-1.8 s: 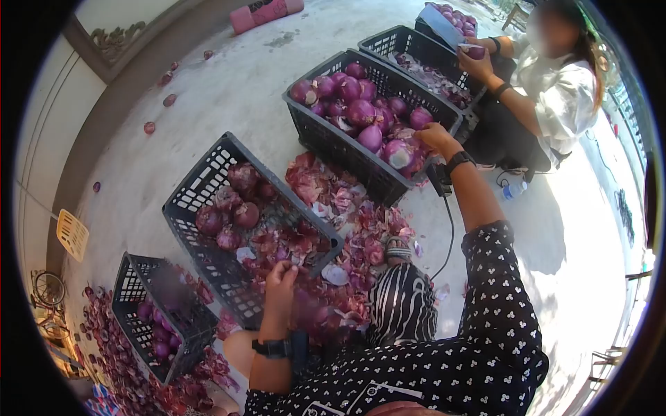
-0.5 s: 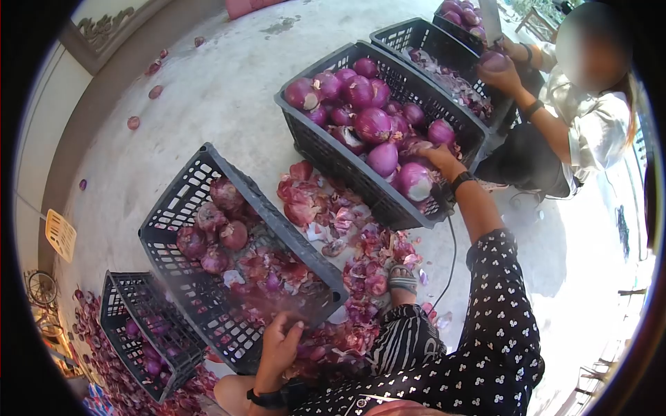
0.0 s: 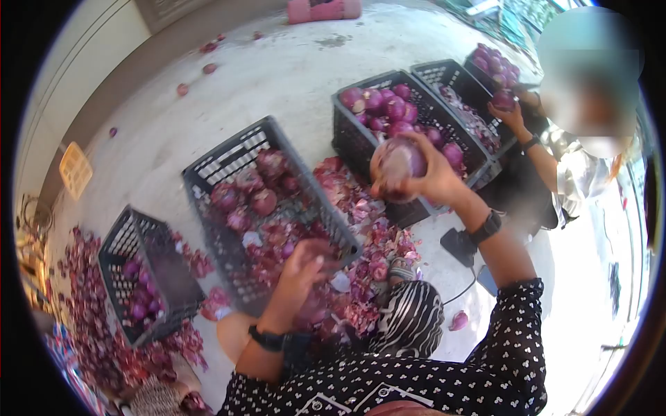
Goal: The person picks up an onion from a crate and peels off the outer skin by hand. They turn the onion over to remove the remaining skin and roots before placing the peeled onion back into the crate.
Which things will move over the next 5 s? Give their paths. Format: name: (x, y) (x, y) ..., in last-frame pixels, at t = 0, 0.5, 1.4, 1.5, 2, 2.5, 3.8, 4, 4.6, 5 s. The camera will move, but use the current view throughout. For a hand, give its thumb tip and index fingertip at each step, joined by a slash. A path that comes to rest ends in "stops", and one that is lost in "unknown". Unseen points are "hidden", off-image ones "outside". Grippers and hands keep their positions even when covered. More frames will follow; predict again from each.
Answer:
large red onion: (399, 166) (277, 281) (296, 278) (304, 275) (304, 266) (302, 266) (304, 264) (294, 256) (306, 271) (310, 274)
left hand: (319, 258)/(323, 247) (236, 292)/(269, 255) (279, 297)/(275, 250) (284, 290)/(281, 249) (293, 282)/(280, 236) (260, 267)/(282, 240) (269, 259)/(287, 239) (254, 258)/(287, 239) (266, 264)/(290, 241) (276, 267)/(299, 244)
right hand: (400, 183)/(402, 137) (311, 280)/(306, 253) (321, 266)/(324, 254) (328, 264)/(331, 251) (339, 260)/(339, 251) (333, 247)/(330, 244) (328, 271)/(332, 263) (328, 277)/(334, 267) (335, 275)/(332, 254) (336, 278)/(332, 267)

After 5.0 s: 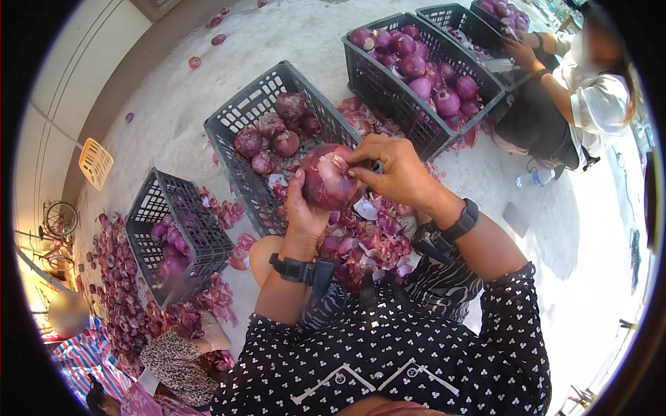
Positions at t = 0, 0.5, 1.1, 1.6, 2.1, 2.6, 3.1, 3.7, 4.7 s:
large red onion: (331, 177) (331, 177) (329, 176) (321, 176) (308, 174) (322, 179) (319, 176) (354, 188) (371, 201)
left hand: (297, 171)/(319, 153) (298, 172)/(315, 155) (287, 173)/(312, 153) (275, 172)/(301, 152) (265, 174)/(289, 152) (278, 170)/(308, 152) (274, 167)/(305, 148) (321, 165)/(350, 161) (359, 200)/(352, 176)
right hand: (356, 173)/(351, 160) (358, 170)/(353, 159) (367, 148)/(366, 147) (406, 148)/(412, 143) (386, 174)/(379, 160) (365, 178)/(360, 162) (361, 191)/(361, 178) (358, 178)/(350, 156) (383, 182)/(371, 177)

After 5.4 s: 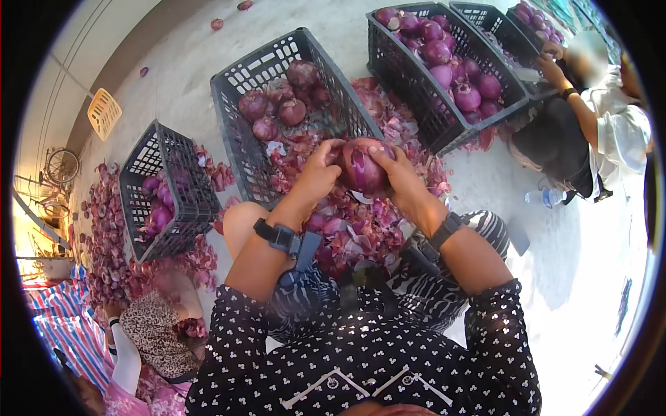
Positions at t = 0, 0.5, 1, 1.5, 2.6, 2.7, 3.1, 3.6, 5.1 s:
large red onion: (365, 165) (363, 167) (365, 168) (363, 168) (365, 168) (365, 168) (367, 170) (370, 163) (377, 178)
left hand: (342, 168)/(344, 142) (344, 171)/(345, 143) (341, 175)/(336, 170) (330, 168)/(325, 168) (348, 179)/(336, 168) (348, 180)/(334, 169) (344, 183)/(336, 184) (340, 179)/(339, 181) (357, 177)/(354, 161)
right hand: (371, 146)/(378, 146) (370, 149)/(376, 147) (369, 151)/(380, 149) (370, 152)/(380, 149) (369, 152)/(382, 149) (371, 151)/(381, 148) (365, 160)/(382, 150) (380, 150)/(377, 147) (374, 175)/(391, 152)

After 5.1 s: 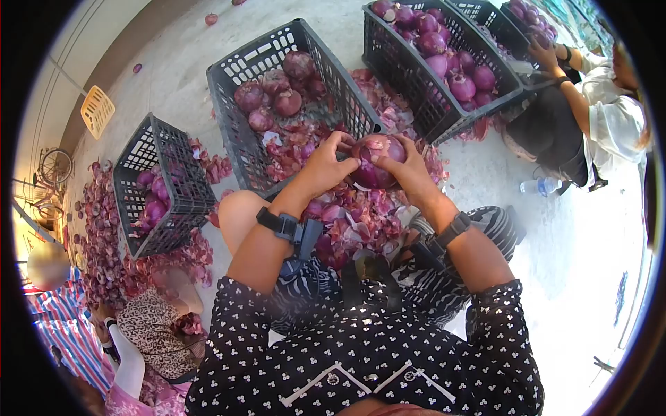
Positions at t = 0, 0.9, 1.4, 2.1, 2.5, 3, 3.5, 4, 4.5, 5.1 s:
large red onion: (377, 161) (380, 160) (375, 158) (361, 153) (359, 151) (362, 166) (362, 152) (359, 152) (362, 150) (357, 141)
left hand: (357, 160)/(353, 145) (357, 162)/(354, 140) (364, 156)/(363, 134) (355, 157)/(347, 123) (363, 161)/(345, 122) (374, 156)/(359, 134) (344, 131)/(347, 126) (347, 135)/(343, 124) (352, 137)/(344, 121) (351, 137)/(337, 116)
right hand: (374, 158)/(390, 136) (378, 163)/(393, 127) (387, 154)/(389, 128) (382, 152)/(384, 138) (381, 152)/(383, 142) (371, 151)/(362, 141) (382, 151)/(385, 133) (379, 146)/(378, 137) (386, 144)/(386, 140) (395, 130)/(389, 127)

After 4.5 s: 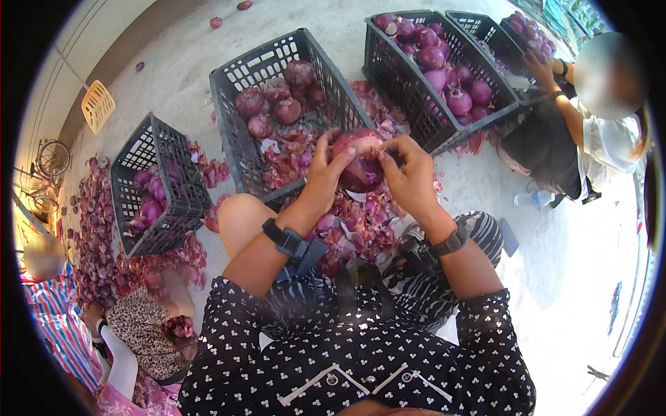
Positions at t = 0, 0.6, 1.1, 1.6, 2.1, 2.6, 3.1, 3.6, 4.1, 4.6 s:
large red onion: (360, 160) (355, 152) (348, 145) (340, 140) (359, 167) (362, 181) (365, 181) (363, 162) (348, 145) (349, 146)
left hand: (350, 148)/(343, 132) (349, 148)/(337, 127) (326, 134)/(330, 120) (308, 125)/(327, 114) (347, 145)/(351, 135) (359, 157)/(362, 149) (360, 174)/(362, 150) (352, 154)/(357, 135) (329, 139)/(334, 119) (328, 133)/(338, 121)
right hand: (383, 156)/(383, 151) (392, 142)/(387, 139) (418, 131)/(414, 127) (383, 171)/(386, 172) (386, 163)/(386, 142) (383, 173)/(381, 164) (389, 159)/(387, 158) (410, 140)/(402, 137) (382, 173)/(385, 147) (392, 162)/(387, 156)

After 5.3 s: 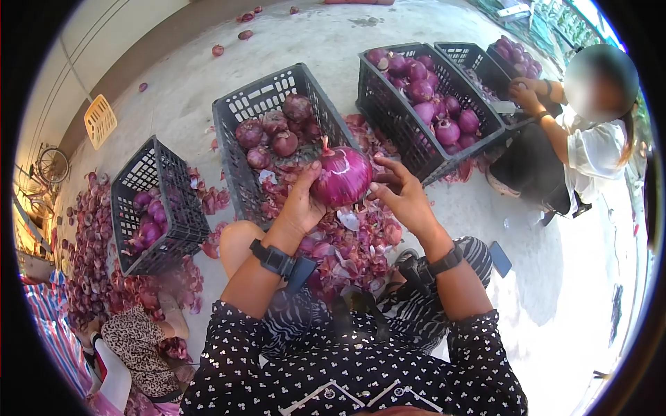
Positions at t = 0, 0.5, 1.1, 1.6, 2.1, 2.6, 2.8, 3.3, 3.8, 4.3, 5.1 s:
large red onion: (341, 177) (346, 184) (348, 180) (346, 178) (348, 180) (350, 182) (349, 182) (368, 188) (366, 194) stops
left hand: (316, 162)/(331, 157) (325, 173)/(336, 162) (323, 168)/(335, 158) (325, 171)/(329, 153) (334, 179)/(329, 156) (331, 175)/(336, 159) (329, 173)/(338, 159) (348, 189)/(350, 164) (345, 200)/(343, 172) (345, 198)/(345, 179) (352, 200)/(347, 182)
right hand: (371, 186)/(376, 161) (373, 198)/(375, 166) (382, 189)/(381, 172) (377, 189)/(376, 184) (380, 188)/(380, 183) (384, 185)/(383, 184) (387, 175)/(387, 170) (375, 184)/(383, 162) (362, 201)/(382, 163) (363, 203)/(380, 167) (367, 187)/(384, 173)

